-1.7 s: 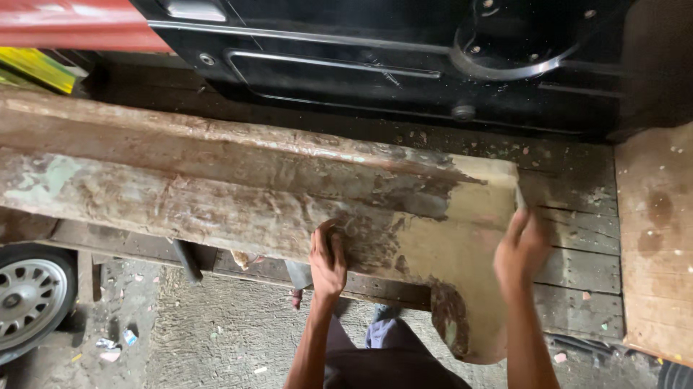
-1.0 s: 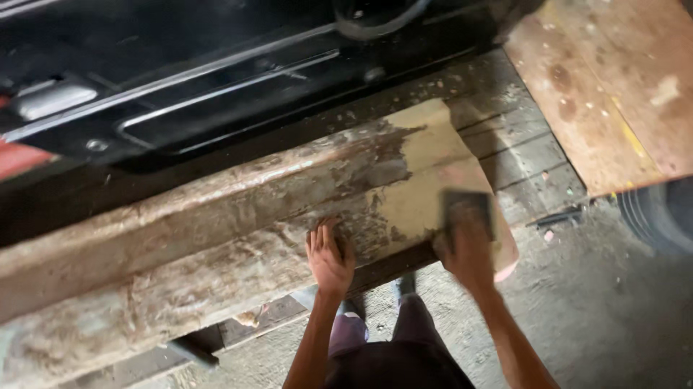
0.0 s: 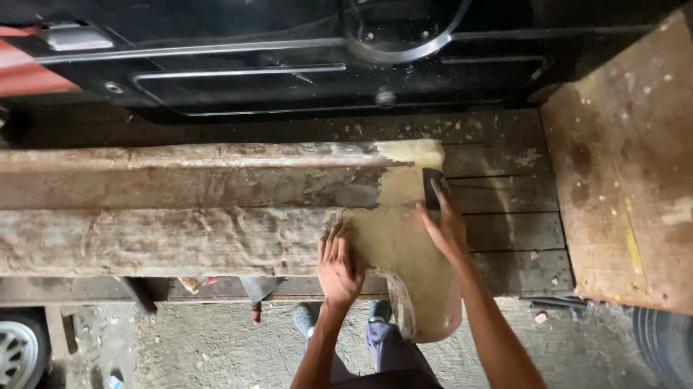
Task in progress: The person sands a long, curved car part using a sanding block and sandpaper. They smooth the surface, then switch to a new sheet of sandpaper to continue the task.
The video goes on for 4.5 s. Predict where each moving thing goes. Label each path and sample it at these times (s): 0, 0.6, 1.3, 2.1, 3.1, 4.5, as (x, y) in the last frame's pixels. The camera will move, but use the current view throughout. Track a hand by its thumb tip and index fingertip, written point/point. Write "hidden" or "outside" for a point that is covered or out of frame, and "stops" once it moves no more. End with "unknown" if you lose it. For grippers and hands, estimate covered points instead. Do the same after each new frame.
long curved car panel: (179, 211) (179, 211) (179, 211) (179, 211) (179, 211) (175, 193)
sandpaper sheet with pale backing: (433, 188) (449, 165) (382, 142) (447, 138) (198, 309) (379, 232)
left hand: (358, 249)/(354, 222) (355, 243)/(351, 220) (351, 244)/(344, 220) (256, 261)/(256, 243) (176, 301)/(178, 299) (361, 222)/(354, 209)
right hand: (417, 193)/(433, 167) (460, 174)/(459, 175) (383, 152)/(371, 136) (421, 153)/(419, 157) (256, 294)/(266, 270) (395, 257)/(426, 207)

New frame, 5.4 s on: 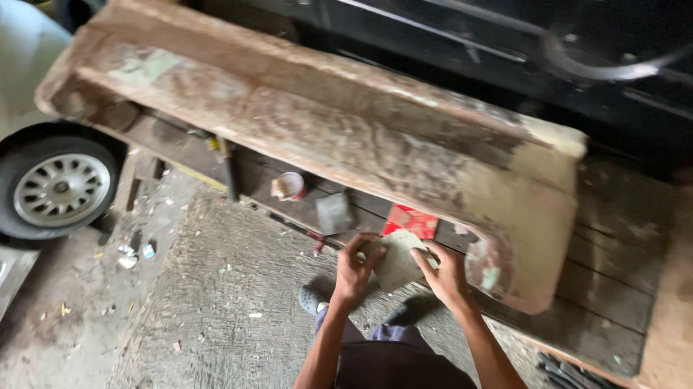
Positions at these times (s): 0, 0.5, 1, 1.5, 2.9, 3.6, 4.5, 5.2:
sandpaper sheet with pale backing: (398, 259) (296, 252) (294, 234) (323, 214) (187, 156) (183, 146) stops
grey square sheet: (335, 213) (335, 213) (335, 213) (335, 213) (185, 140) (178, 127) stops
small red can: (291, 188) (291, 188) (291, 188) (291, 188) (291, 188) (291, 188) (302, 189) (318, 183)
round metal lid: (290, 185) (290, 185) (290, 185) (290, 185) (290, 185) (290, 185) (300, 182) (316, 175)
small crusty beige tube: (280, 188) (280, 188) (280, 188) (280, 188) (280, 188) (280, 188) (295, 185) (310, 177)
left hand: (385, 248)/(380, 237) (255, 245)/(251, 234) (254, 211)/(254, 209) (298, 191)/(298, 192) (145, 127)/(139, 126) (163, 143)/(146, 130) (292, 176)/(288, 149) (309, 177)/(301, 148)
right hand: (409, 248)/(419, 238) (277, 233)/(284, 231) (295, 208)/(297, 210) (313, 187)/(338, 189) (155, 120)/(163, 120) (198, 158)/(204, 156) (283, 174)/(297, 151) (305, 177)/(325, 155)

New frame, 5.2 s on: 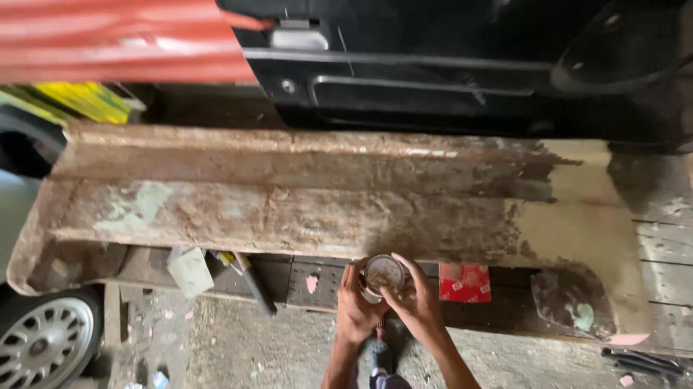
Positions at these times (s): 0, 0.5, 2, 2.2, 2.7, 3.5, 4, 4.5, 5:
small red can: (382, 279) (382, 237) (384, 223) stops
round metal lid: (383, 273) (383, 231) (390, 218) stops
small crusty beige tube: (379, 280) (379, 237) (388, 225) stops
red printed cardboard piece: (465, 282) (465, 282) (465, 282) (459, 290) (453, 312) (428, 326) (464, 278) (466, 247) (468, 218)
small pink spreader: (452, 271) hidden hidden hidden (442, 309) (406, 330) (442, 282) (445, 252) (445, 223)
left hand: (393, 291)/(372, 258) (384, 249)/(372, 212) (461, 276)/(452, 269) (463, 270)/(446, 256) (448, 307)/(448, 305) (411, 364)/(409, 361) (453, 302)/(452, 294) (461, 265)/(457, 259) (459, 234)/(452, 227)
right hand: (382, 288)/(395, 253) (376, 242)/(396, 214) (491, 274)/(504, 263) (486, 266)/(503, 255) (482, 314)/(482, 311) (474, 359)/(471, 351) (542, 318)/(527, 302) (517, 258)/(515, 265) (523, 226)/(523, 213)

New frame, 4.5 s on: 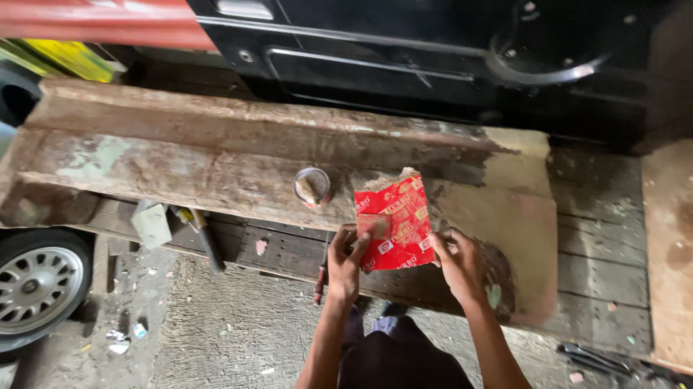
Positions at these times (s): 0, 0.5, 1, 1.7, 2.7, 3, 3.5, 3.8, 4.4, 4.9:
small red can: (313, 190) (313, 190) (313, 190) (313, 190) (313, 190) (315, 189) (317, 189) (317, 187) (295, 189) (291, 201)
round metal lid: (312, 184) (312, 184) (312, 184) (312, 184) (312, 184) (312, 183) (314, 182) (314, 180) (292, 177) (288, 190)
small crusty beige tube: (306, 190) (306, 190) (306, 190) (306, 190) (306, 190) (305, 198) (309, 197) (312, 199) (343, 182) (325, 185)
red printed cardboard piece: (394, 224) (389, 190) (408, 184) (377, 194) (356, 184) stops
small pink spreader: (374, 227) (370, 193) (391, 192) (413, 197) (348, 188) (343, 193) (341, 193) (340, 192) (337, 192) hidden
left hand: (366, 234)/(367, 229) (364, 203)/(363, 198) (384, 206)/(385, 198) (354, 205)/(353, 196) (319, 209)/(288, 186) (329, 208)/(281, 168) (322, 198)/(298, 162) (319, 196)/(299, 161) (307, 192)/(278, 169) (302, 205)/(275, 183)
right hand: (430, 236)/(429, 242) (439, 205)/(444, 194) (389, 213)/(394, 182) (421, 187)/(413, 202) (353, 185)/(356, 179) (350, 192)/(357, 173) (306, 210)/(308, 190) (310, 213)/(305, 198) (349, 181)/(355, 172) (317, 187)/(323, 178)

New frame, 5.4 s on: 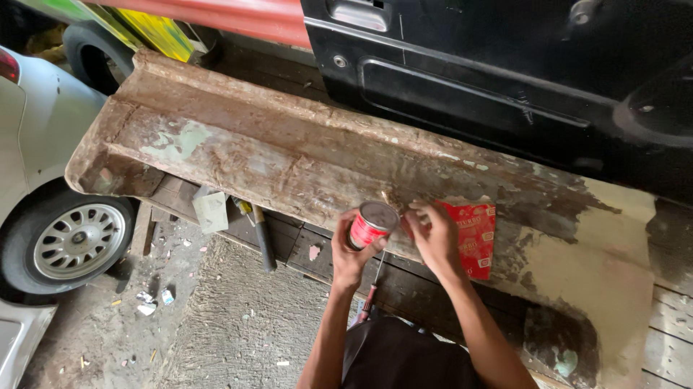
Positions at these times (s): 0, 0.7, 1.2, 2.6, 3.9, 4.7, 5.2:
small red can: (371, 225) (436, 253) (437, 253) (338, 253) (376, 254) (456, 241) (471, 237)
round metal lid: (379, 215) (449, 254) (468, 245) (372, 203) stops
small pink spreader: hidden (414, 219) (414, 219) hidden (449, 226) (522, 242) (517, 238)
left hand: (387, 241)/(366, 211) (410, 229)/(427, 229) (411, 224)/(423, 225) (312, 237)/(327, 236) (353, 231)/(371, 235) (430, 221)/(452, 222) (454, 205)/(476, 209)
right hand: (406, 209)/(409, 198) (431, 259)/(447, 228) (481, 238)/(468, 225) (372, 187)/(375, 177) (457, 227)/(446, 233) (527, 246)/(535, 225) (532, 248)/(535, 238)

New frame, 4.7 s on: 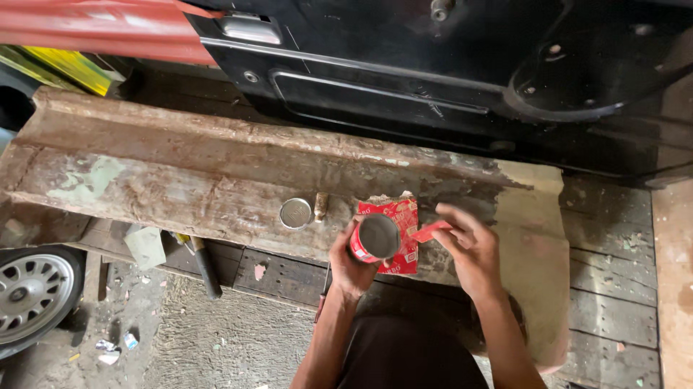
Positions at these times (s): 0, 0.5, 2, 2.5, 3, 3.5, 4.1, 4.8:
small red can: (375, 239) (385, 233) (403, 221) (406, 219) (417, 216) stops
small pink spreader: (430, 231) (407, 231) (414, 223) (420, 210) (438, 218) (438, 207) (441, 216) (435, 228)
left hand: (345, 224)/(367, 221) (361, 205)/(384, 206) (384, 189)/(412, 198) (390, 188)/(409, 197) (403, 184)/(417, 197) (401, 184)/(416, 195) (407, 187)/(418, 197) (405, 189)/(416, 198)
right hand: (438, 234)/(443, 212) (427, 237)/(426, 228) (434, 245)/(419, 233) (438, 220)/(431, 214) (459, 222)/(448, 220) (446, 213)/(450, 212) (445, 224)/(448, 216) (437, 230)/(438, 221)

